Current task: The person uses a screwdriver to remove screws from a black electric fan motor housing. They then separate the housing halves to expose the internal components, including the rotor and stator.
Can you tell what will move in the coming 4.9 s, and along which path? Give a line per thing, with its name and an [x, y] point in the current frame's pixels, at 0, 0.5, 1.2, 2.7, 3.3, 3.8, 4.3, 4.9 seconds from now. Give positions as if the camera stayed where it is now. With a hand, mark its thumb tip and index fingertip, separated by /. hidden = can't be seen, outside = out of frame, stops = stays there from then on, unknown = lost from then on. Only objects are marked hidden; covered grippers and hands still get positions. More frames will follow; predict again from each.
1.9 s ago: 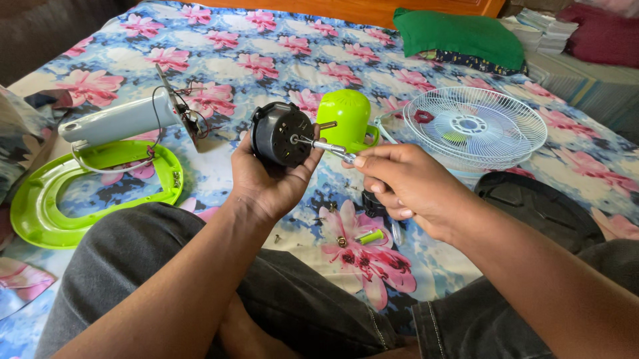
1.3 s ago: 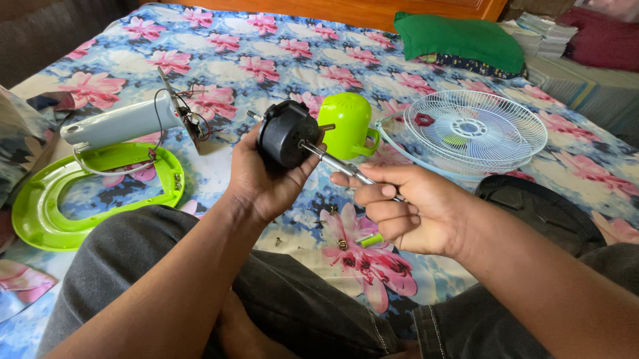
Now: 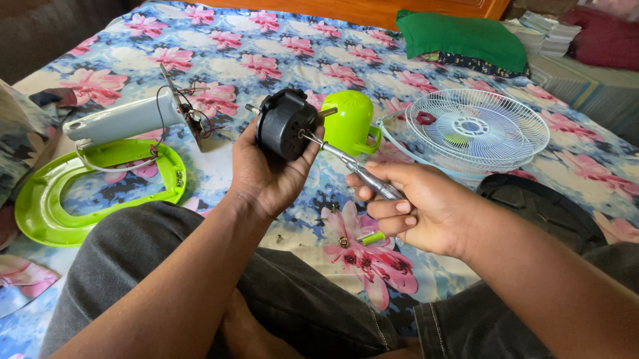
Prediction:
black plastic motor housing: [289, 125] [286, 123] [290, 126] [298, 129] [298, 130] [298, 132] stops
silver screwdriver: [359, 172] [349, 172] [351, 173] [366, 183] [363, 189] [360, 196] [354, 172] [377, 155]
silver cylindrical motor with shaft: [316, 139] [315, 140] [314, 143] [319, 146] [321, 148] stops
left hand: [264, 113]/[292, 103] [263, 112]/[289, 101] [263, 108]/[285, 103] [272, 108]/[302, 106] stops
right hand: [371, 169]/[355, 183] [368, 175]/[351, 184] [368, 175]/[351, 185] [374, 179]/[361, 183] [359, 188]/[357, 196] [358, 191]/[357, 196] [357, 182]/[358, 187] [362, 173]/[367, 175]

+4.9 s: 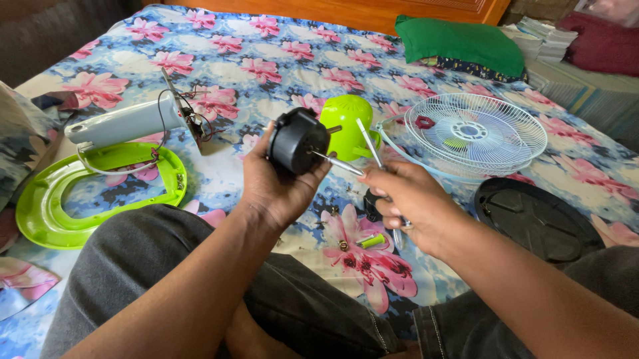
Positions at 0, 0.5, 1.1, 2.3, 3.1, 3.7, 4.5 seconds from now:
black plastic motor housing: [299, 142] [341, 163] [253, 125] [336, 167] [337, 174] [338, 183] [342, 180]
silver screwdriver: [377, 162] [384, 192] [359, 199] [380, 153] [376, 166] [377, 175] [380, 178]
silver cylindrical motor with shaft: [324, 157] [363, 186] [288, 136] [327, 149] [318, 141] [332, 144] [332, 144]
left hand: [271, 122]/[302, 116] [317, 138]/[352, 141] [222, 107]/[251, 98] [316, 131]/[339, 138] [303, 108]/[331, 122] [332, 122]/[346, 132] [333, 125]/[348, 131]
right hand: [363, 179]/[367, 181] [363, 173]/[361, 183] [349, 213]/[354, 221] [363, 162]/[361, 168] [347, 196]/[346, 178] [350, 202]/[347, 183] [359, 193]/[360, 192]

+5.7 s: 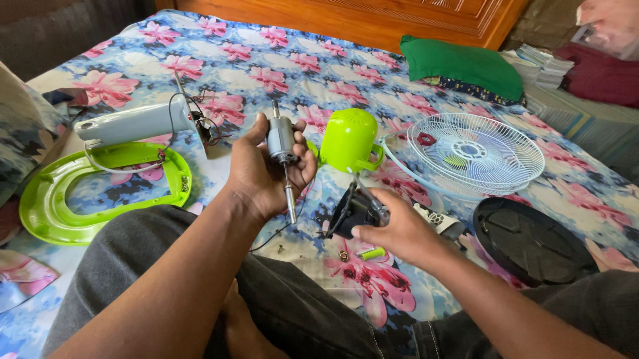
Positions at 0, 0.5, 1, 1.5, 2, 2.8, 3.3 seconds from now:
black plastic motor housing: [352, 211] [331, 206] [314, 210] [314, 210] [314, 210] [314, 210] hidden
silver screwdriver: [371, 201] [348, 174] [344, 191] [364, 179] [387, 185] [418, 170] [397, 188]
silver cylindrical motor with shaft: [282, 140] [273, 136] [279, 139] [340, 179] [362, 192] [345, 178] [352, 183]
left hand: [258, 111]/[302, 123] [241, 106]/[285, 128] [243, 126]/[294, 124] [314, 151]/[358, 163] [340, 160]/[375, 186] [324, 160]/[360, 165] [331, 160]/[355, 167]
right hand: [357, 233]/[363, 194] [333, 222]/[341, 181] [332, 204]/[337, 195] [346, 195]/[359, 188] [376, 205]/[387, 216] [398, 175]/[396, 188] [376, 189]/[367, 190]

